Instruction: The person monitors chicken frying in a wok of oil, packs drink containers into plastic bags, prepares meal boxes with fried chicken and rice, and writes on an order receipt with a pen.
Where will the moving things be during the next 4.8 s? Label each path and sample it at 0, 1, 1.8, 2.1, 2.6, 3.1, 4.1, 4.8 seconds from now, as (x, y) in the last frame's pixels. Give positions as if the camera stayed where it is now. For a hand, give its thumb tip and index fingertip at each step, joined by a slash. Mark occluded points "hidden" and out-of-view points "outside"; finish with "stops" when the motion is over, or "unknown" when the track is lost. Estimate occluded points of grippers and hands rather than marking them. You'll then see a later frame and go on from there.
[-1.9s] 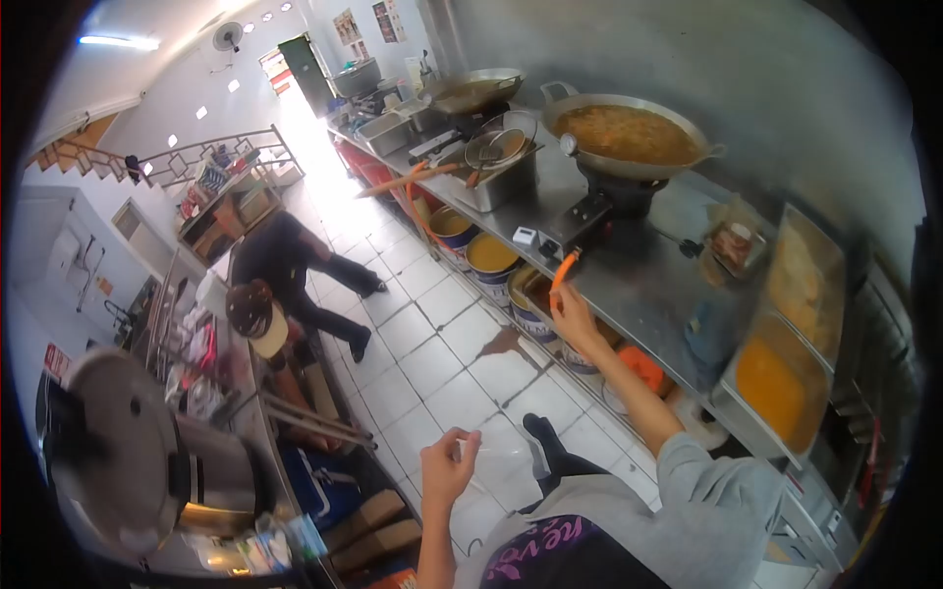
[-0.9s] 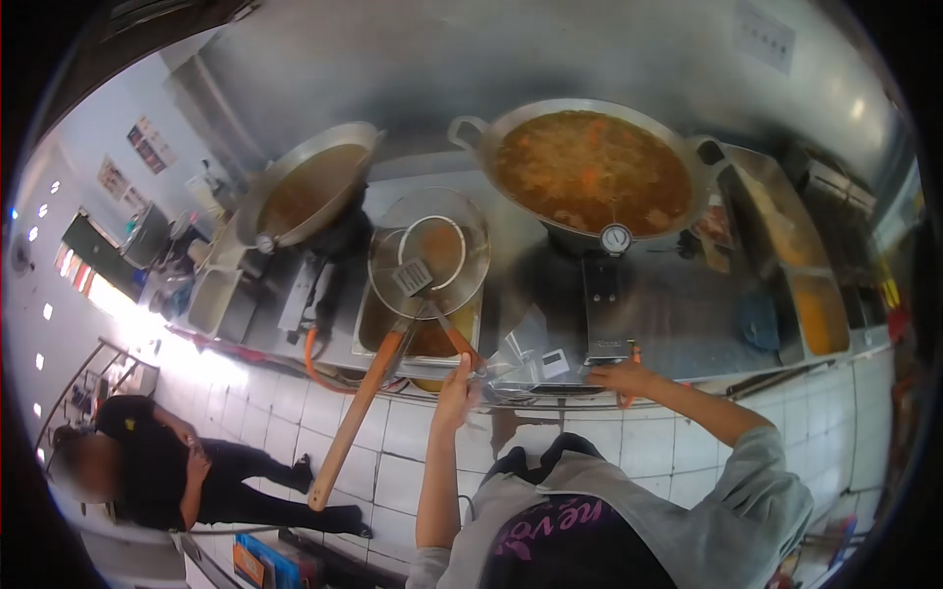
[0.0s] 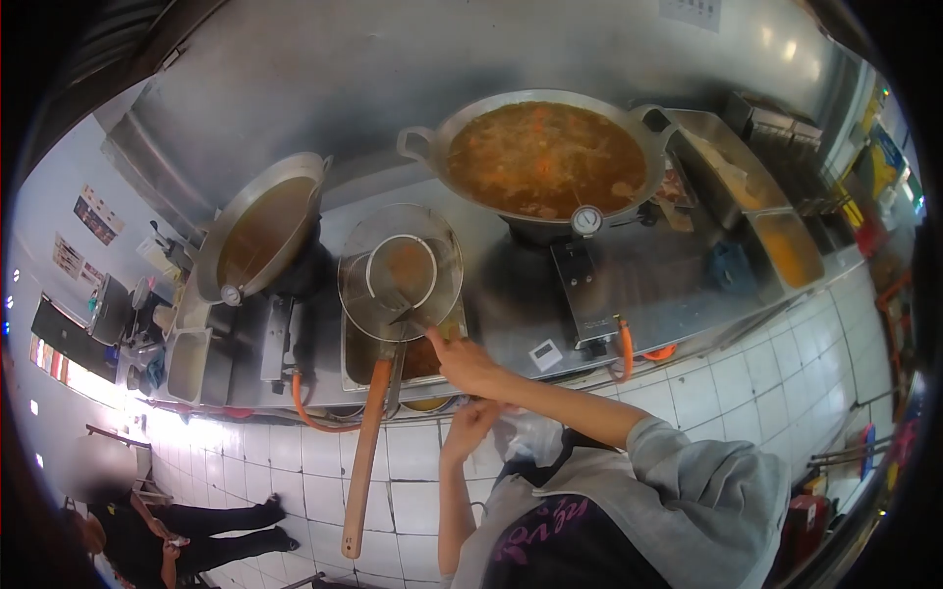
clear plastic bag: (528, 434) (585, 251) (585, 256) (578, 259) (605, 267) (608, 262) (675, 239) (659, 260)
slotted metal spatula with wooden handle: (420, 327) (645, 137) (566, 131) (580, 136) (634, 138) (579, 122) (616, 121) (672, 112)
dial probe thermometer: (586, 219) (585, 224) (580, 214) (565, 211) (589, 222) (592, 231) (650, 204) (638, 234)
left hand: (494, 396)/(498, 417) (584, 224)/(572, 206) (575, 207)/(563, 201) (556, 203)/(547, 195) (582, 209)/(565, 205) (583, 220)/(567, 215) (656, 172)/(595, 193) (629, 221)/(620, 218)
right hand: (445, 358)/(434, 329) (666, 144)/(630, 125) (571, 141)/(553, 112) (584, 150)/(565, 124) (641, 147)/(607, 122) (589, 131)/(562, 105) (632, 113)/(597, 91) (686, 108)/(656, 79)

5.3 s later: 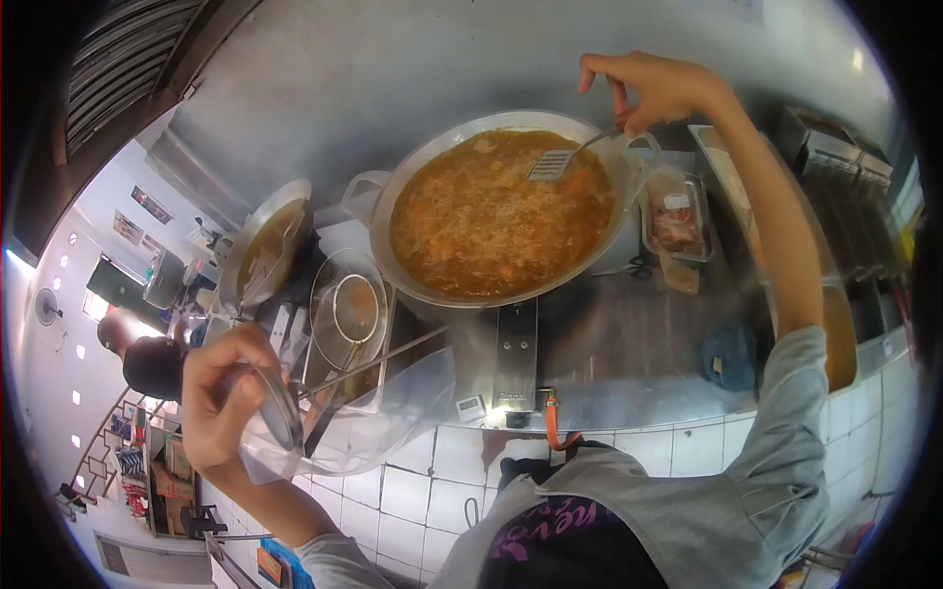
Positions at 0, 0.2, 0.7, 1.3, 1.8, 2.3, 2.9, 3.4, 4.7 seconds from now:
clear plastic bag: (376, 420) (413, 407) (459, 375) (439, 389) (362, 490) (506, 526) outside hidden hidden
slotted metal spatula with wooden handle: (586, 146) (582, 147) (590, 158) (532, 171) (323, 360) (347, 448) hidden hidden hidden
dial probe thermometer: (281, 408) (358, 372) (465, 325) (474, 309) (474, 309) (474, 309) hidden hidden hidden
left hand: (254, 384)/(269, 370) (344, 345)/(343, 338) (449, 314)/(449, 309) (409, 340)/(402, 327) (328, 455)/(333, 447) (509, 499)/(513, 472) outside/(805, 578) unknown
right hand: (637, 130)/(593, 85) (631, 134)/(588, 89) (628, 155)/(593, 119) (580, 163)/(550, 137) (357, 376)/(336, 347) (511, 519)/(526, 493) outside/(811, 582) unknown

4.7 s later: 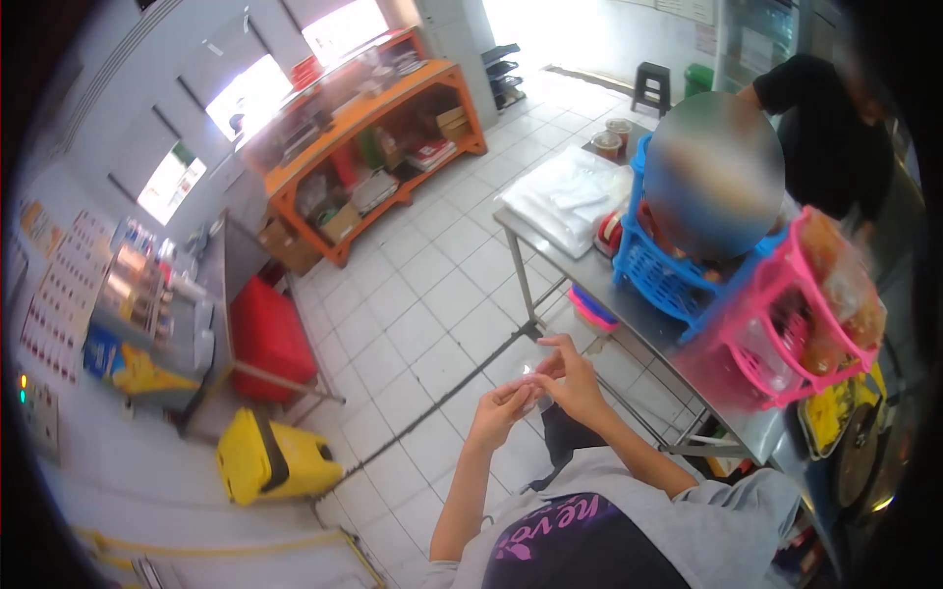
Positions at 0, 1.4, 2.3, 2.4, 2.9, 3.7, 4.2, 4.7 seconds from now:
clear plastic bag: (528, 383) (483, 122) (576, 77) (586, 69) (620, 74) (637, 69) (641, 70) (629, 74)
left hand: (526, 383)/(535, 377) (492, 119)/(489, 120) (576, 77)/(579, 73) (584, 67)/(586, 63) (625, 79)/(629, 75) (635, 68)/(636, 72) (635, 70)/(632, 71) (631, 71)/(629, 68)
right hand: (533, 372)/(542, 340) (484, 116)/(499, 112) (585, 74)/(595, 69) (594, 69)/(603, 65) (624, 74)/(632, 69) (641, 73)/(646, 75) (636, 75)/(645, 77) (638, 82)/(642, 73)

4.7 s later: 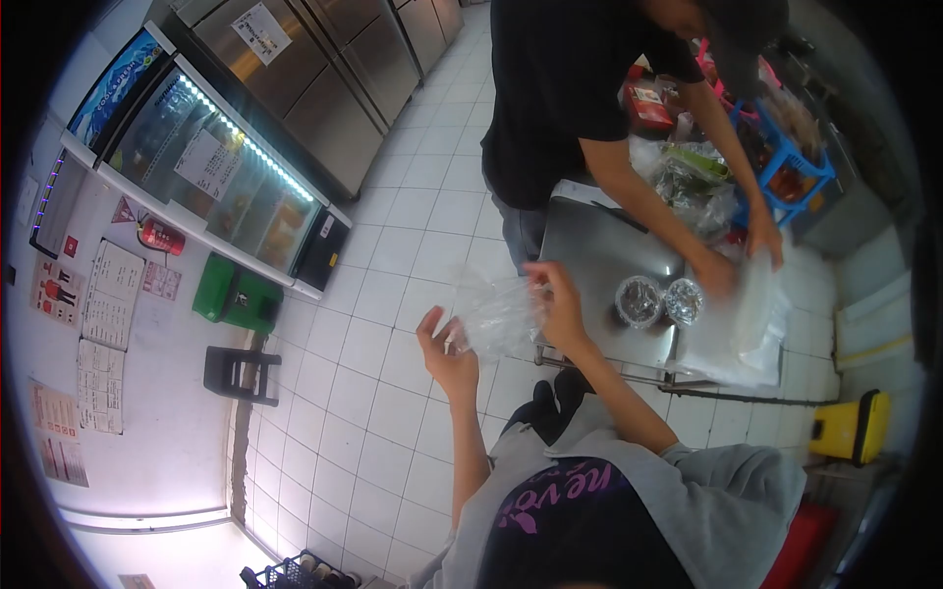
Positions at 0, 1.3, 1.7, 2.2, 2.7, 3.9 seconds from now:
clear plastic bag: (494, 312) (554, 329) (570, 316) (555, 327) (580, 321) (565, 335)
sealed plastic cup of brown drink: (637, 302) (637, 302) (641, 283) (568, 312) (581, 318) (540, 308)
left hand: (455, 319)/(445, 326) (528, 312)/(538, 313) (543, 299)/(550, 294) (537, 302)/(543, 306) (588, 303)/(609, 292) (534, 303)/(555, 302)
right hand: (533, 281)/(530, 261) (634, 320)/(633, 263) (623, 305)/(647, 242) (563, 339)/(569, 277) (582, 324)/(591, 282) (573, 334)/(580, 309)

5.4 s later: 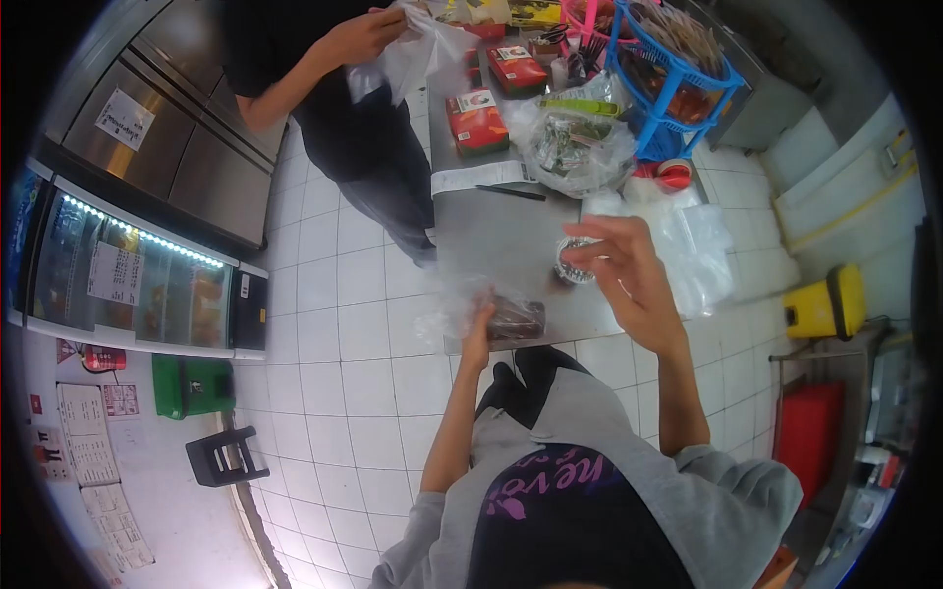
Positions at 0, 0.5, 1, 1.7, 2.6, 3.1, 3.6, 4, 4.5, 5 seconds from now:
clear plastic bag: (479, 312) (418, 345) (509, 356) (470, 284) (437, 258) (454, 253) (414, 262) (432, 255) (462, 232) (461, 237)
sealed plastic cup of brown drink: (511, 320) (475, 316) (478, 318) (483, 284) (464, 273) (464, 273) hidden hidden hidden hidden
sealed plastic cup of brown drink: (576, 262) (576, 262) (576, 262) (576, 262) (561, 268) (583, 208) (449, 266) (466, 271) (457, 264) (457, 264)
left hand: (488, 302)/(483, 290) (449, 328)/(425, 271) (527, 343)/(386, 339) (473, 281)/(460, 277) (410, 265)/(417, 249) (429, 274)/(426, 223) (406, 273)/(390, 227) (431, 259)/(416, 216) (403, 237)/(400, 219) (396, 248)/(396, 238)
right hand: (585, 279)/(573, 238) (506, 316)/(517, 271) (502, 296)/(508, 267) (514, 283)/(522, 233) (565, 284)/(557, 231) (561, 225)/(657, 134) (446, 290)/(434, 206) (472, 297)/(443, 220) (585, 78)/(581, 39) (586, 29)/(584, 22)

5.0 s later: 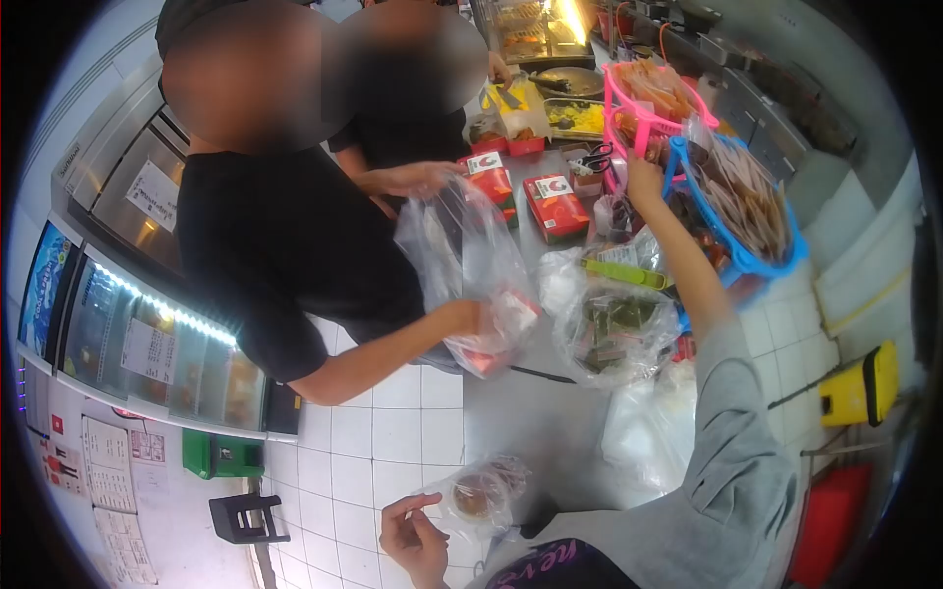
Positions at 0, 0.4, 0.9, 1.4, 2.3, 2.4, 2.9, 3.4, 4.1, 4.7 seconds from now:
clear plastic bag: (474, 498) (475, 503) (468, 505) (456, 529) (445, 516) (436, 520) (462, 511) (463, 513) (477, 493) (490, 494)
wrapped black drinking straws: hidden hidden (638, 183) (464, 562) hidden hidden hidden hidden hidden hidden
left hand: (414, 506)/(414, 497) (419, 502)/(422, 494) (420, 509)/(426, 500) (405, 519)/(386, 477) (395, 496)/(375, 455) (392, 492)/(374, 452) (414, 524)/(402, 520) (421, 503)/(416, 465) (458, 464)/(468, 444) (487, 498)/(481, 466)
right hand: (633, 164)/(632, 153) (639, 159)/(640, 156) (642, 129)/(639, 120) (539, 560)/(525, 566) (455, 486)/(429, 479) (459, 504)/(427, 501) (516, 505)/(500, 499) (496, 522)/(489, 515) (474, 499)/(475, 464) (479, 478)/(481, 450)

